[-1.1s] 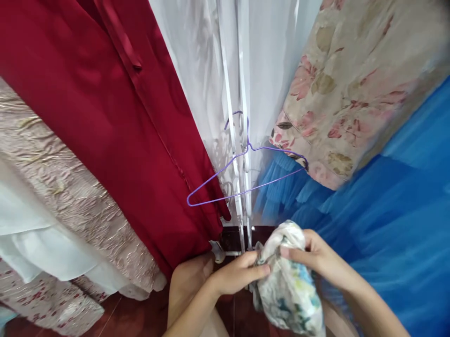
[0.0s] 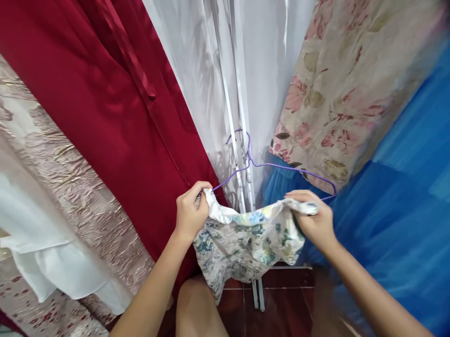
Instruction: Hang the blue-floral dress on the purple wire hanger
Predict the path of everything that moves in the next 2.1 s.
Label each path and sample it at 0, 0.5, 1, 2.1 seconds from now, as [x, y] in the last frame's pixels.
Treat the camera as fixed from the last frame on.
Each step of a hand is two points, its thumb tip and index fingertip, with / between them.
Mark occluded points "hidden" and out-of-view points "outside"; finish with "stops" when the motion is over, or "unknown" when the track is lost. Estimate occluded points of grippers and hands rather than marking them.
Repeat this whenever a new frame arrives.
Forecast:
blue-floral dress: [246, 243] [268, 239] [291, 249] [268, 230]
purple wire hanger: [253, 173] [256, 167] [265, 158] [249, 164]
left hand: [205, 194]/[213, 190] [208, 197]/[209, 197] [251, 217]/[247, 208] [218, 218]/[217, 229]
right hand: [292, 205]/[286, 201] [330, 195]/[321, 185] [319, 184]/[315, 181] [270, 164]/[273, 162]

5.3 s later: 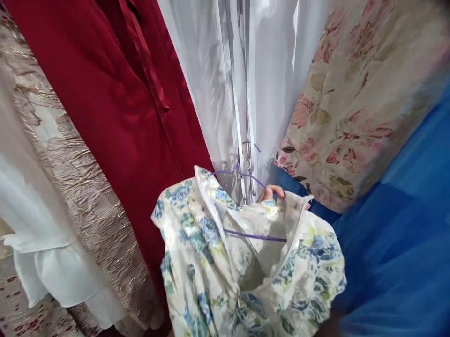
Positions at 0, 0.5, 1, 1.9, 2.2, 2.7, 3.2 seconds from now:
blue-floral dress: hidden [225, 262] [233, 261] [242, 262] [236, 272] [247, 245] [258, 265]

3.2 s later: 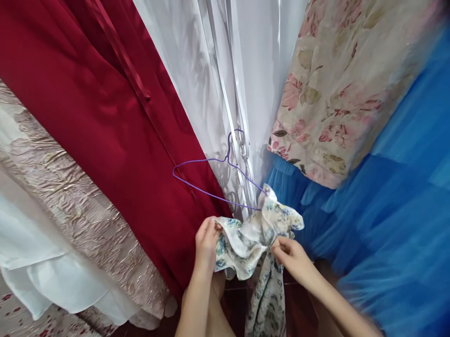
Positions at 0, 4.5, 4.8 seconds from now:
blue-floral dress: [260, 245] [253, 245] [247, 230]
purple wire hanger: [225, 170] [253, 168] [252, 168]
left hand: [215, 218]/[217, 222] [233, 273]/[237, 263] [248, 285]/[238, 271]
right hand: [272, 248]/[275, 255] [271, 274]/[268, 271] [262, 263]/[264, 273]

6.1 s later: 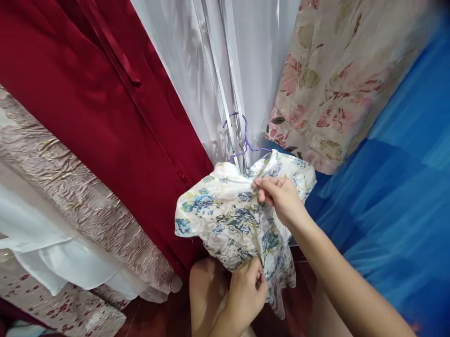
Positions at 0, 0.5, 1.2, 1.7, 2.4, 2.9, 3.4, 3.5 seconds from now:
blue-floral dress: [246, 220] [258, 218] [255, 196] [277, 208] [300, 224] [287, 244] [238, 219] [239, 216]
left hand: [260, 276]/[265, 279] [247, 203]/[244, 186] [169, 171]/[176, 175] [224, 209]/[227, 216] [273, 229]/[269, 206] [243, 256]/[247, 255] [189, 182]/[198, 182] [196, 179]/[205, 180]
right hand: [257, 182]/[258, 195] [254, 182]/[253, 189] [256, 218]/[261, 225] [269, 232]/[263, 222] [292, 211]/[288, 214] [296, 194]/[287, 193] [276, 193]/[276, 199] [277, 195]/[278, 200]

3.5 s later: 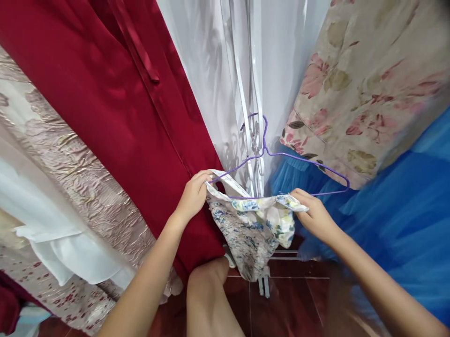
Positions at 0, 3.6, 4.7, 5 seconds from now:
blue-floral dress: [250, 227] [250, 227] [249, 232] [255, 240]
purple wire hanger: [266, 164] [251, 165] [248, 171] [248, 171]
left hand: [206, 182]/[216, 184] [252, 290]/[260, 279] [284, 311]/[288, 323] [274, 318]/[277, 332]
right hand: [294, 207]/[294, 213] [270, 267]/[272, 259] [282, 231]/[282, 233] [267, 182]/[267, 185]

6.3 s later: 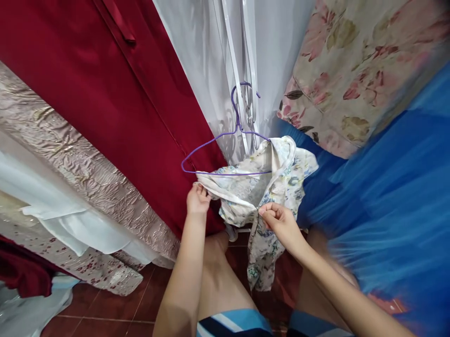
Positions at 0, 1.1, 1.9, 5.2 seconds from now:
blue-floral dress: [266, 195] [292, 207] [259, 191] [251, 206]
purple wire hanger: [237, 143] [237, 143] [238, 137] [258, 132]
left hand: [198, 182]/[199, 185] [270, 215]/[277, 200] [189, 153]/[194, 152] [244, 229]/[242, 221]
right hand: [259, 209]/[260, 215] [282, 136]/[285, 143] [271, 143]/[270, 153] [269, 223]/[269, 229]

